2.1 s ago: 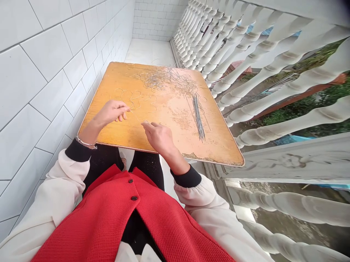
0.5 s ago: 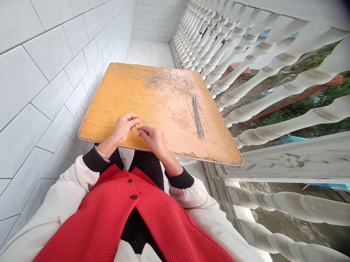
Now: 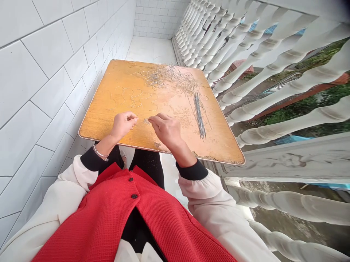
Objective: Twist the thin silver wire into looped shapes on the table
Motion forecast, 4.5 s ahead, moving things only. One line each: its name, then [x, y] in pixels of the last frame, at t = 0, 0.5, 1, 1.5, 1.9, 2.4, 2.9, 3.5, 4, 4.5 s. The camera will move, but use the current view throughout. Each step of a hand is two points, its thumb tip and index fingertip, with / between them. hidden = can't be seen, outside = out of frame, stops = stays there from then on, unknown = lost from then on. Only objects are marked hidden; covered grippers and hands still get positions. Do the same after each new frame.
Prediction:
thin silver wire: [143, 120] [142, 118] [142, 111] [143, 112] [142, 111] [142, 111] [142, 111] [141, 111] [139, 113] [143, 117]
left hand: [137, 120]/[137, 121] [138, 117]/[139, 117] [138, 109]/[138, 110] [137, 113]/[138, 113] [137, 110]/[138, 110] [137, 107]/[139, 107] [139, 106]/[140, 107] [138, 106]/[140, 106] [138, 104]/[139, 104] [141, 104]/[141, 109]
right hand: [151, 120]/[148, 123] [144, 119]/[146, 123] [144, 113]/[144, 117] [149, 115]/[147, 115] [145, 113]/[145, 114] [142, 114]/[144, 117] [141, 116]/[142, 117] [139, 115]/[140, 120] [135, 120]/[137, 123] [143, 111]/[144, 115]

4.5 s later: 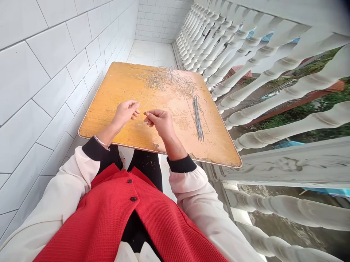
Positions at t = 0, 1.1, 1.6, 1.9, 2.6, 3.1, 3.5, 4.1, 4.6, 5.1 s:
left hand: [141, 106]/[140, 110] [137, 125]/[141, 126] [137, 126]/[140, 128] [135, 127]/[138, 131] [145, 121]/[142, 126] [144, 115]/[143, 116] [143, 115]/[142, 115] [142, 120]/[143, 117] [142, 117]/[141, 119] [142, 120]/[140, 122]
right hand: [142, 112]/[143, 116] [146, 114]/[146, 117] [147, 116]/[147, 118] [147, 118]/[147, 121] [149, 118]/[146, 121] [145, 122]/[141, 124] [145, 124]/[140, 126] [144, 126]/[140, 125] [146, 125]/[142, 126] [147, 120]/[146, 125]

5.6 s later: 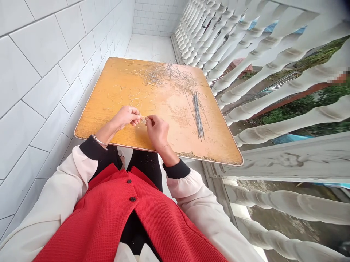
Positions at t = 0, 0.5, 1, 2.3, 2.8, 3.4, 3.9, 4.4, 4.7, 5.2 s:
thin silver wire: [144, 118] [145, 114] [151, 107] [155, 115] [153, 115] [149, 118] [143, 116] [148, 109] stops
left hand: [141, 118]/[140, 120] [143, 117]/[140, 119] [145, 112]/[146, 114] [145, 124]/[149, 125] [144, 122]/[147, 121] [141, 95]/[142, 94] [148, 98]/[146, 104] [146, 100]/[146, 104] [144, 101]/[142, 107] [145, 99]/[146, 103]
right hand: [148, 118]/[145, 122] [147, 110]/[144, 114] [151, 96]/[153, 103] [152, 97]/[153, 104] [151, 99]/[153, 106] [145, 109]/[147, 114] [137, 115]/[140, 117] [146, 102]/[146, 106] [144, 103]/[142, 109] [144, 103]/[144, 105]

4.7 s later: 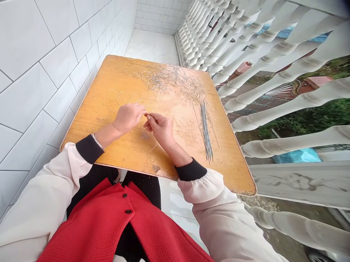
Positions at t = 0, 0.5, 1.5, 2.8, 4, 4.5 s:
right hand: [145, 113]/[142, 119] [145, 113]/[143, 114] [150, 111]/[149, 112] [150, 113]/[145, 117] [147, 110]/[146, 115] [150, 110]/[147, 115]

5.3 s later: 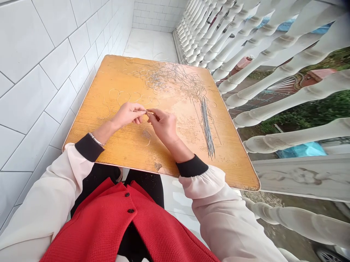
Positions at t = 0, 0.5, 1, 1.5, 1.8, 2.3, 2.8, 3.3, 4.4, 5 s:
thin silver wire: [147, 122] [148, 121] [148, 120] [147, 120] [146, 120] [151, 123] [146, 125] [144, 124] [147, 121] [157, 122]
left hand: [148, 113]/[146, 117] [146, 110]/[147, 113] [145, 107]/[147, 110] [145, 107]/[147, 109] [145, 107]/[146, 109] [143, 95]/[142, 108] [142, 111]/[143, 114] [145, 115]/[146, 117] [144, 105]/[144, 108] [147, 133]/[146, 134]
right hand: [147, 113]/[144, 113] [146, 112]/[145, 115] [149, 108]/[148, 113] [149, 108]/[148, 112] [147, 108]/[148, 113] [151, 108]/[151, 113] [149, 112]/[147, 109] [151, 112]/[147, 115] [155, 107]/[154, 108] [164, 103]/[162, 103]

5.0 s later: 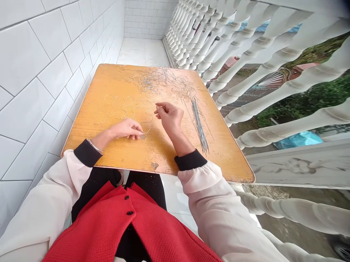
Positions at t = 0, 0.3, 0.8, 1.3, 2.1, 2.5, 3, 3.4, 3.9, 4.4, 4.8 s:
thin silver wire: [151, 124] [153, 125] [159, 118] [162, 116] [167, 117] [159, 113] [158, 113] [159, 115] [160, 115] [153, 111] [160, 90]
left hand: [142, 135]/[142, 136] [145, 137]/[147, 136] [142, 124]/[142, 125] [156, 124]/[155, 125] [157, 116]/[162, 116] [156, 116]/[159, 116] [153, 118]/[153, 117] [154, 119]/[156, 120] [156, 119]/[156, 119] [148, 112]/[149, 112] [161, 89]/[156, 95]
right hand: [157, 106]/[154, 106] [157, 106]/[155, 106] [165, 104]/[165, 104] [163, 96]/[162, 99] [156, 107]/[158, 111] [155, 110]/[155, 111] [159, 104]/[160, 108] [158, 105]/[160, 108] [159, 104]/[161, 109] [169, 112]/[169, 116] [164, 111]/[160, 116]

